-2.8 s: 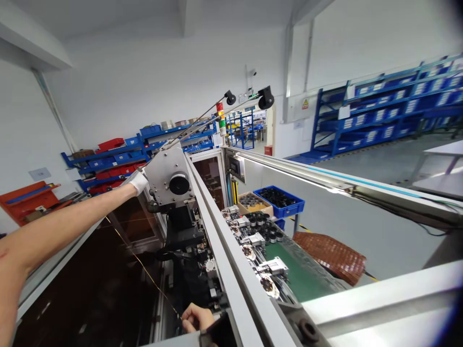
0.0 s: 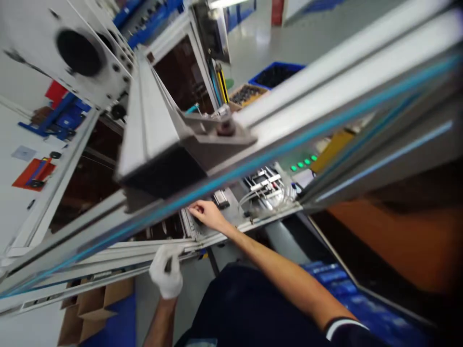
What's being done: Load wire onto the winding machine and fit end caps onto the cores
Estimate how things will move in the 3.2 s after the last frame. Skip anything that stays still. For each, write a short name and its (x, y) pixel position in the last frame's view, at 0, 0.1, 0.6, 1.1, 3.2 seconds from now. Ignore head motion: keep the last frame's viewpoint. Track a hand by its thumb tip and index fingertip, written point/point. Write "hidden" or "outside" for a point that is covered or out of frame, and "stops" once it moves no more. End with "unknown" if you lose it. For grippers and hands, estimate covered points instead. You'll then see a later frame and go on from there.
thin copper wire: hidden (173, 202) (186, 207) (195, 191) hidden
left hand: (180, 240)/(180, 239) (187, 233)/(182, 224) (199, 212)/(197, 210) (202, 197)/(197, 198) (102, 155)/(112, 149)
right hand: (190, 212)/(190, 213) (192, 214)/(190, 215) (204, 217)/(204, 219) (208, 202)/(209, 204) (136, 81)/(134, 93)

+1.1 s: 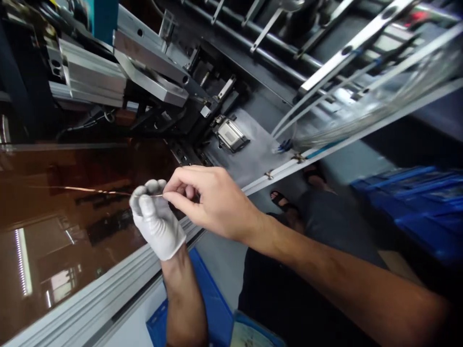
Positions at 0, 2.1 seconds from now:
left hand: (141, 195)/(141, 192) outside

